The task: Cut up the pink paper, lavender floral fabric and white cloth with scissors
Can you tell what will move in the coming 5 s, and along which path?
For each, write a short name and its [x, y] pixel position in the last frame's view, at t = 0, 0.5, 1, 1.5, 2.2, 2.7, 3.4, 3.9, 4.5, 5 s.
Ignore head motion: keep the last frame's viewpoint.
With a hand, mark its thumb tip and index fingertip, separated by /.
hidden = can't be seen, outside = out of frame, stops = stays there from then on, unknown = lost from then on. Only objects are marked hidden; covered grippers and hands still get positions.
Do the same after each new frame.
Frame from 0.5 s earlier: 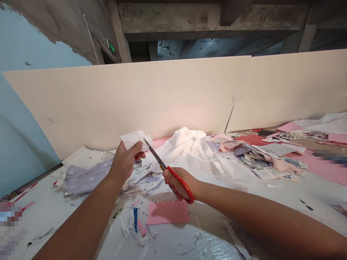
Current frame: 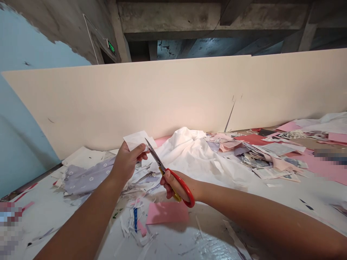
white cloth piece: [138, 141] [142, 143] [143, 143] [143, 143] [139, 146] [143, 147] [148, 148] [149, 152] [152, 154] [152, 155]
left hand: [145, 145]/[140, 143] [151, 146]/[146, 145] [153, 147]/[149, 148] [153, 148]/[147, 149] [144, 142]/[140, 141] [150, 145]/[146, 142] [156, 150]/[151, 146] [138, 140]/[151, 142] [153, 149]/[154, 152] [146, 147]/[156, 146]
right hand: [166, 170]/[164, 186] [168, 165]/[164, 182] [168, 165]/[167, 181] [166, 166]/[173, 183] [163, 169]/[168, 185] [167, 169]/[162, 187] [168, 165]/[164, 183] [167, 168]/[165, 184] [168, 174]/[168, 190] [167, 176]/[171, 192]

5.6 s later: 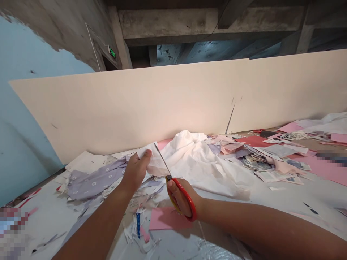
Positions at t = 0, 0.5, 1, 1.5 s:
left hand: [150, 151]/[153, 153] [151, 152]/[152, 157] [154, 154]/[154, 159] [154, 154]/[153, 163]
right hand: [169, 179]/[174, 197] [170, 180]/[165, 193] [172, 171]/[166, 189] [170, 172]/[167, 188]

